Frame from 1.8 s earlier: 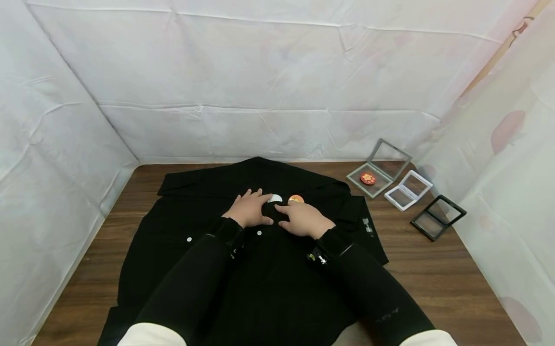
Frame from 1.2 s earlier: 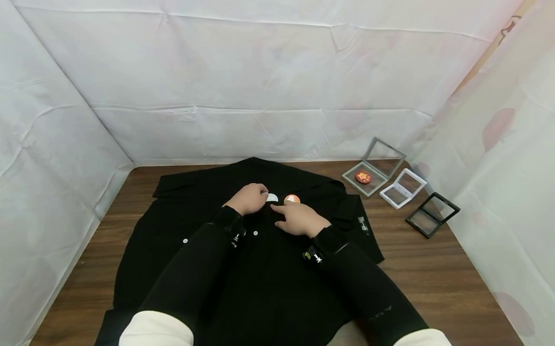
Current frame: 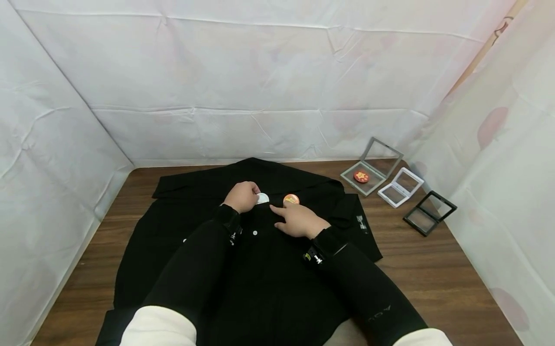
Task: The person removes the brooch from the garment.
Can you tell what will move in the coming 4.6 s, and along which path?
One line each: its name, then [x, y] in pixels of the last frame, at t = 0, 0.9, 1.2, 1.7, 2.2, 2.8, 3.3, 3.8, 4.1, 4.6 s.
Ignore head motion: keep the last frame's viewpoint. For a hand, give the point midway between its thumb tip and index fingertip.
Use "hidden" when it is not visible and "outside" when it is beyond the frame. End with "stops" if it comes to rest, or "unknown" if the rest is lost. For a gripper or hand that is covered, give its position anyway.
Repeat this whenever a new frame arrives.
purple and yellow round brooch: [262, 199] [255, 194] [253, 195] [259, 207] [268, 216] [272, 218] stops
left hand: [256, 196] [247, 197] [245, 199] [250, 211] [259, 220] [265, 224] stops

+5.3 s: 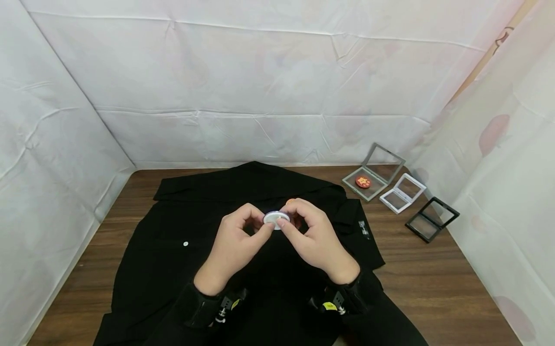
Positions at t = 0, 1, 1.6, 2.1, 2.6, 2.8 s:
purple and yellow round brooch: [277, 219] [275, 221] [282, 226] [283, 229] [301, 224] [315, 223]
left hand: [268, 225] [268, 224] [274, 224] [275, 226] [265, 233] [254, 237]
right hand: [277, 222] [276, 225] [276, 229] [276, 235] [296, 230] [310, 226]

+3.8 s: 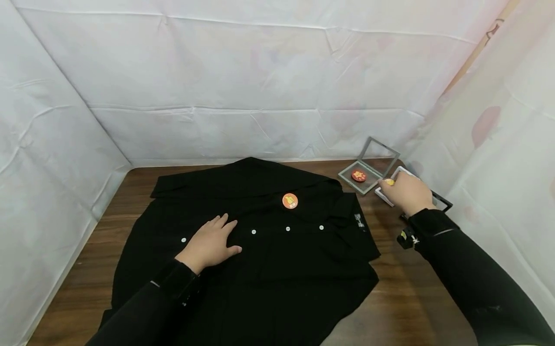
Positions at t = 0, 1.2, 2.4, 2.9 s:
purple and yellow round brooch: [389, 183] hidden hidden [396, 193]
right hand: [389, 188] [386, 196] [389, 185] [361, 186]

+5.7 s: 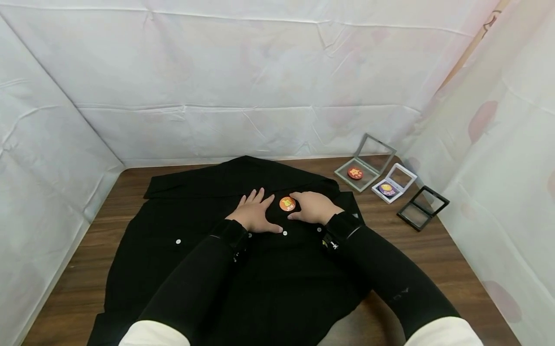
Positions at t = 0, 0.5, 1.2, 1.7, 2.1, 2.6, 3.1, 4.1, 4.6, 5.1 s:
orange round brooch: [287, 204] [286, 203] [286, 198] stops
right hand: [288, 206] [285, 206] [287, 200] [286, 192] [287, 191] [285, 191] [283, 199] [282, 209] stops

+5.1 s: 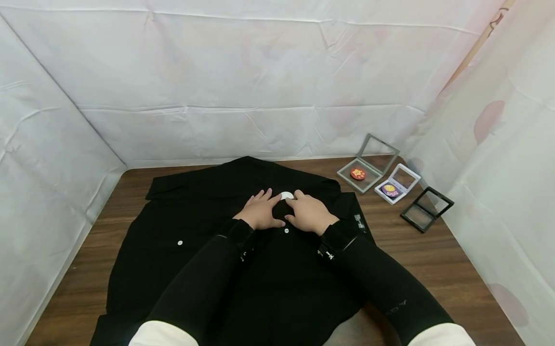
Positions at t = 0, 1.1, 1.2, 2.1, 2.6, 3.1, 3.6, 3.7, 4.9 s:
right hand: [284, 209] [285, 208] [286, 204] [288, 192] [289, 192] [291, 194] [286, 194] [285, 194] [284, 184]

